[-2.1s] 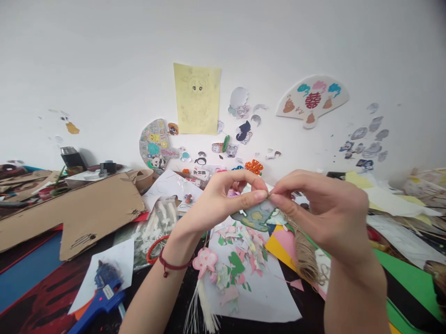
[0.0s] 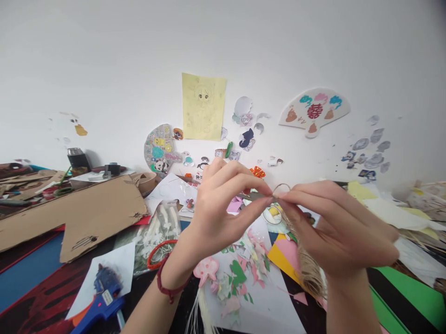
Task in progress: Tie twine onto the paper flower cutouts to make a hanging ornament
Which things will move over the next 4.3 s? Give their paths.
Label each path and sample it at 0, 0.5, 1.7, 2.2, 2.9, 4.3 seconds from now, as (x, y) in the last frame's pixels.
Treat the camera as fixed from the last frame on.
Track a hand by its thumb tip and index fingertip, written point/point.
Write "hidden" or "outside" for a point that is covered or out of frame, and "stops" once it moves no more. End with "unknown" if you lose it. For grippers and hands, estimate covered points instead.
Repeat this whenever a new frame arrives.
green paper flower cutout: hidden hidden (268, 210) (265, 216) (268, 226) (262, 197)
short piece of twine: (280, 186) (280, 187) (273, 192) (274, 194) (271, 202) (271, 172)
left hand: (273, 196)/(270, 197) (272, 195)/(271, 196) (273, 196)/(271, 191) (272, 197)/(272, 195) (270, 202)/(273, 201) (261, 187)/(267, 182)
right hand: (284, 200)/(279, 198) (283, 199)/(278, 197) (282, 199)/(285, 203) (282, 199)/(283, 203) (277, 203)/(279, 208) (273, 188)/(270, 185)

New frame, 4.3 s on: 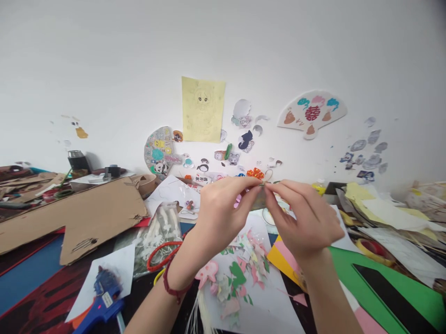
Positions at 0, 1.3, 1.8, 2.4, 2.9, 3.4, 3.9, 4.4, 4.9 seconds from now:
green paper flower cutout: (259, 199) (259, 203) (259, 209) (259, 211) (256, 216) (260, 220) (264, 224) (259, 222) (256, 219)
short piece of twine: (268, 174) (263, 174) (266, 184) (264, 184) hidden hidden hidden (268, 195) hidden
left hand: (258, 189)/(264, 184) (258, 186)/(261, 187) (259, 187)/(259, 190) (261, 186)/(262, 190) (260, 187)/(261, 191) (262, 194)/(267, 198) (268, 197)/(270, 202) (261, 191)/(262, 199) (259, 193)/(261, 199)
right hand: (270, 190)/(267, 187) (272, 190)/(269, 191) (270, 191)/(266, 193) (266, 194)/(269, 191) (268, 193)/(267, 188) (274, 195)/(273, 198) (274, 195)/(273, 199) (279, 199)/(276, 197) (270, 201)/(265, 197)

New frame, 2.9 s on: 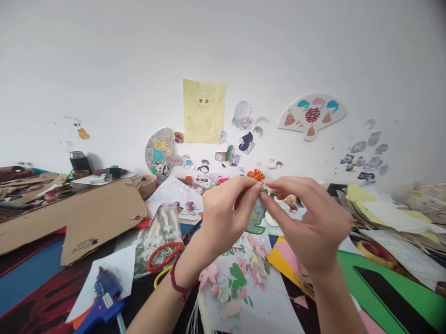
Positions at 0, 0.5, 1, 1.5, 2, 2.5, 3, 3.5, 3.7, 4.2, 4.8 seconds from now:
green paper flower cutout: (256, 216) (260, 221) (265, 224) (260, 222) (257, 220) (257, 226) (254, 225) (254, 223) (254, 224) (252, 224) (254, 220)
left hand: (260, 188)/(262, 192) (263, 194)/(268, 199) (269, 197)/(270, 202) (262, 191)/(263, 199) (260, 194)/(262, 200) (263, 204)/(261, 213) (262, 204)/(258, 211) (262, 202)/(259, 211) (262, 202)/(259, 211) (258, 197)/(259, 206) (264, 196)/(266, 200)
right hand: (268, 194)/(268, 188) (275, 196)/(274, 199) (274, 196)/(274, 200) (279, 200)/(276, 198) (270, 202)/(266, 198) (266, 209)/(266, 213) (264, 213)/(264, 210) (264, 207)/(261, 208) (265, 207)/(261, 208) (264, 208)/(263, 206) (268, 203)/(270, 205)

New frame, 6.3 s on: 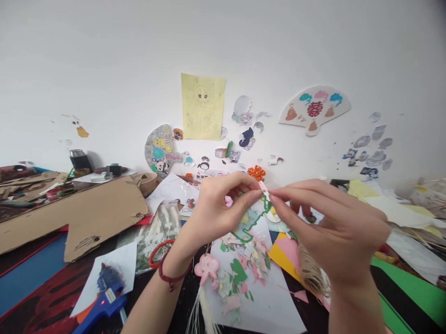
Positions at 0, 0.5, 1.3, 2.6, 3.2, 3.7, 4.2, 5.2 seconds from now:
left hand: (264, 194)/(262, 197) (263, 194)/(262, 196) (261, 195)/(262, 199) (261, 196)/(261, 201) (261, 199)/(262, 204) (262, 201)/(261, 206) (256, 202)/(258, 205) (261, 201)/(262, 207)
right hand: (275, 197)/(271, 194) (274, 198)/(269, 195) (275, 200)/(272, 199) (272, 202)/(268, 200) (274, 201)/(264, 198) (270, 205)/(268, 207) (267, 205)/(267, 214) (269, 192)/(282, 214)

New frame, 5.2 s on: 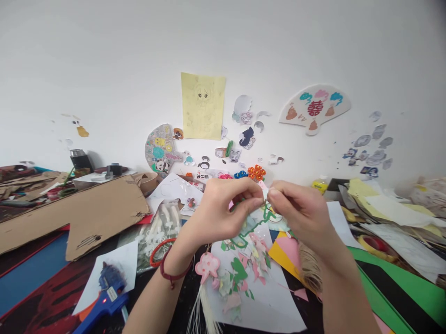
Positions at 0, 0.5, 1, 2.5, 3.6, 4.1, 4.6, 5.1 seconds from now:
green paper flower cutout: (252, 221) (251, 218) (250, 222) (256, 204) (261, 207) (264, 206) (266, 205) (268, 201)
left hand: (262, 200)/(263, 206) (260, 198)/(261, 203) (263, 199)/(263, 205) (260, 184)/(261, 180) (255, 184)/(267, 182) (263, 192)/(266, 190) (263, 197)/(265, 196) (268, 196)/(268, 193)
right hand: (270, 191)/(282, 213) (266, 205)/(267, 202) (267, 196)/(269, 204) (266, 194)/(269, 192) (271, 192)/(266, 191) (273, 193)/(267, 194) (274, 196)/(268, 197) (279, 192)/(268, 195)

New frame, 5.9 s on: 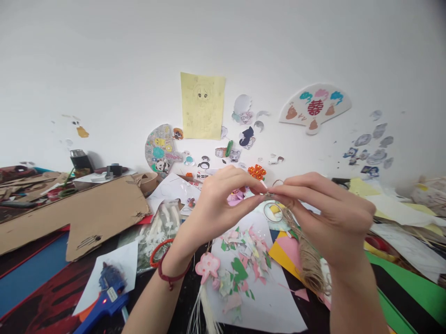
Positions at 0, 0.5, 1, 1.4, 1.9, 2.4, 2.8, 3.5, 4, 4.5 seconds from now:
green paper flower cutout: (270, 198) (267, 207) (272, 219) (274, 227) (270, 211) (263, 207) (263, 207) (264, 202) (272, 186) (272, 188)
short piece of twine: (277, 182) (269, 194) (270, 196) (270, 197) (272, 183) (266, 177) (267, 176) (267, 171) (270, 168) (267, 166)
left hand: (266, 197)/(269, 193) (266, 199)/(266, 199) (270, 197)/(268, 200) (269, 198)/(268, 200) (266, 189)/(264, 189) (264, 189)/(265, 187) (261, 187)/(265, 187) (265, 187)/(269, 188) (267, 187)/(271, 185) (267, 189)/(276, 187)
right hand: (281, 193)/(270, 194) (275, 194)/(271, 195) (274, 200)/(274, 197) (272, 200)/(274, 199) (278, 191)/(277, 188) (274, 196)/(262, 188) (270, 193)/(260, 188) (272, 195)/(267, 186) (277, 195)/(277, 187) (278, 193)/(276, 187)

